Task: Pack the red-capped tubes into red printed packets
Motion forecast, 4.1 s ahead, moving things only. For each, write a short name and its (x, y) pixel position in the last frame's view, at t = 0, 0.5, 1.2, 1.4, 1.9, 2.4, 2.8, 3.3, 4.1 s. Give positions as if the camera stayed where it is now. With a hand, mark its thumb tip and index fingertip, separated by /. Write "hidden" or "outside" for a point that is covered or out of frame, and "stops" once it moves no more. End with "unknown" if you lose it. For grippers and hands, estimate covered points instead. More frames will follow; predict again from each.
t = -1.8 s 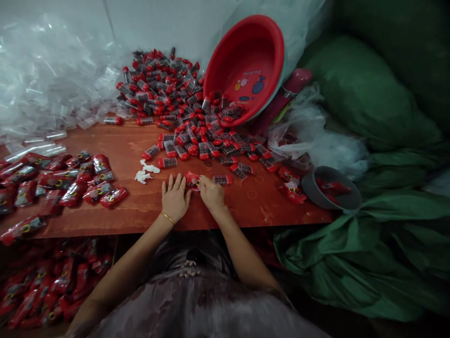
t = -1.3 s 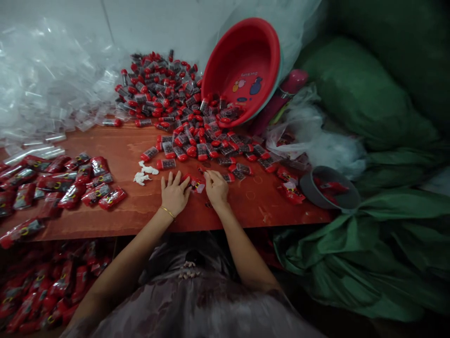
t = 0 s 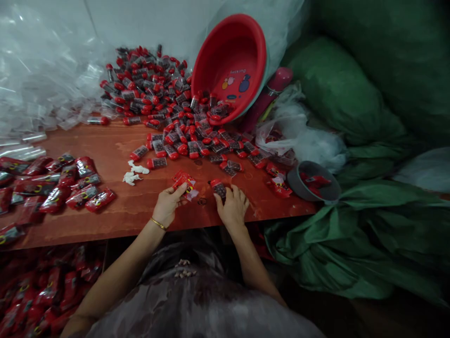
red printed packet: (187, 187) (191, 194) (188, 188) (190, 189) (192, 190) (194, 189) (195, 188) (205, 185) (214, 193)
red-capped tube: (219, 189) (212, 210) (206, 203) (206, 202) (204, 203) (205, 202) (207, 202) (211, 189) (216, 193)
left hand: (189, 183)/(187, 187) (192, 186)/(191, 192) (198, 195)/(196, 196) (200, 198)/(200, 198) (205, 196)/(206, 193) (206, 198)/(205, 198) (211, 191)/(208, 193) (208, 195)/(206, 196) (214, 202)/(211, 200)
right hand: (218, 194)/(225, 188) (215, 215)/(215, 216) (205, 208)/(203, 206) (204, 205)/(202, 204) (199, 206)/(194, 206) (201, 207)/(196, 204) (203, 208)/(201, 201) (216, 201)/(213, 194) (222, 201)/(218, 201)

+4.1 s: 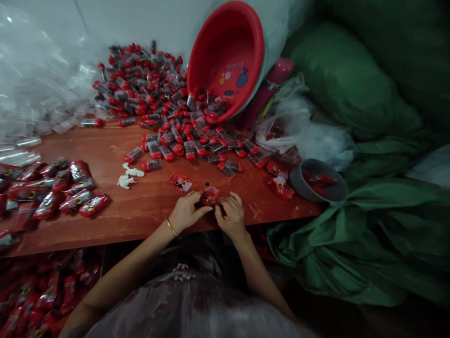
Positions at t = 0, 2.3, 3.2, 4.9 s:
red printed packet: (210, 195) (57, 182) hidden hidden
red-capped tube: (211, 196) (57, 182) hidden hidden
left hand: (211, 205)/(207, 203) (78, 186)/(79, 182) (184, 201)/(186, 182) unknown
right hand: (218, 205)/(215, 204) (210, 210)/(208, 206) (264, 172)/(261, 170) (279, 125)/(281, 128)

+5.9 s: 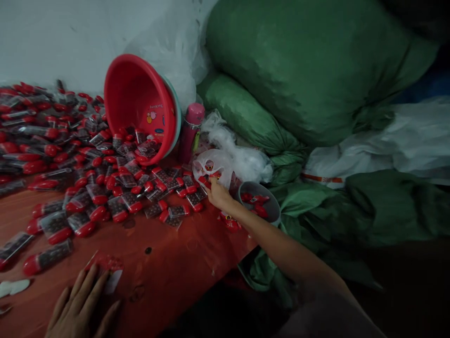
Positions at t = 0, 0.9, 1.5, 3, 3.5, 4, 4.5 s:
bunch of red printed packets: (209, 178) (124, 291) (95, 336) (182, 316) outside outside outside
right hand: (207, 188)/(208, 182) (132, 282)/(133, 274) outside/(104, 317) (189, 311)/(187, 292) (139, 326)/(146, 299) outside/(112, 325) (109, 281)/(123, 259)

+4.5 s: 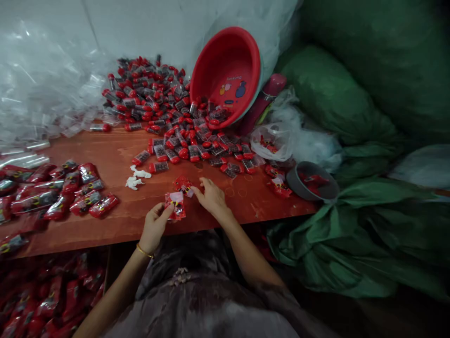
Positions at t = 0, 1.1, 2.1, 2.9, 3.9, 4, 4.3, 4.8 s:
bunch of red printed packets: (175, 204) (175, 202) (173, 185) (167, 185) stops
red printed packet: hidden hidden hidden (186, 192) (193, 187) (196, 189) (190, 199) (190, 197)
right hand: (194, 188)/(199, 182) (174, 197)/(173, 192) (178, 184)/(178, 188) (191, 191)/(190, 202) (209, 188)/(204, 183) (209, 195)/(202, 193) (202, 202)/(201, 212) (207, 185)/(216, 190)

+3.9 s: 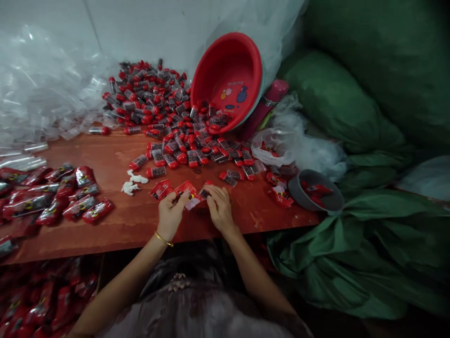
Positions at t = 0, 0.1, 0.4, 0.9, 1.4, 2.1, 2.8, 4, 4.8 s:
red printed packet: (188, 194) (192, 197) (185, 207) (184, 205) (180, 207) (181, 210) (180, 201) (61, 199) hidden
red-capped tube: (206, 190) (206, 193) (206, 193) (207, 193) (210, 222) (201, 223) (195, 217) (60, 200) hidden
left hand: (190, 192)/(190, 196) (194, 197)/(193, 202) (193, 208)/(191, 211) (185, 200)/(182, 202) (183, 202)/(181, 206) (192, 211)/(187, 209) (192, 213)/(191, 213) (49, 196)/(66, 194) (128, 190)/(130, 186)
right hand: (206, 196)/(200, 189) (204, 204)/(198, 201) (198, 211)/(196, 220) (204, 191)/(213, 197) (210, 221)/(210, 218) (204, 223)/(202, 220) (195, 220)/(195, 220) (211, 187)/(217, 179) (203, 193)/(208, 183)

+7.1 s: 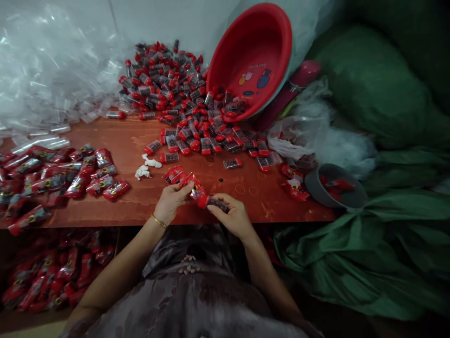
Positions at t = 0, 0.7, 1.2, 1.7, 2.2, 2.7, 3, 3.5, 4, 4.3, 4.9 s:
red-capped tube: (212, 203) (212, 210) (213, 212) (213, 199) (202, 198) (195, 191) hidden hidden hidden hidden hidden
red-capped tube: (233, 162) (233, 162) (233, 162) (233, 162) (233, 162) (233, 162) (234, 161) (229, 174) (224, 187) stops
red printed packet: hidden hidden hidden hidden hidden hidden hidden (184, 181) (192, 175) (205, 164) (193, 180)
left hand: (198, 183)/(195, 186) (200, 186)/(197, 192) (203, 187)/(201, 190) (209, 195)/(203, 192) (202, 190)/(201, 191) (198, 190)/(201, 195) (103, 162)/(123, 164) (185, 185)/(185, 181) unknown
right hand: (208, 206)/(210, 205) (209, 213)/(210, 211) (209, 213)/(210, 213) (211, 200)/(209, 200) (203, 203)/(203, 201) (189, 200)/(201, 202) (222, 164)/(226, 159) (209, 193)/(209, 187) (197, 178)/(198, 192) (206, 170)/(205, 184) (205, 181)/(201, 193)

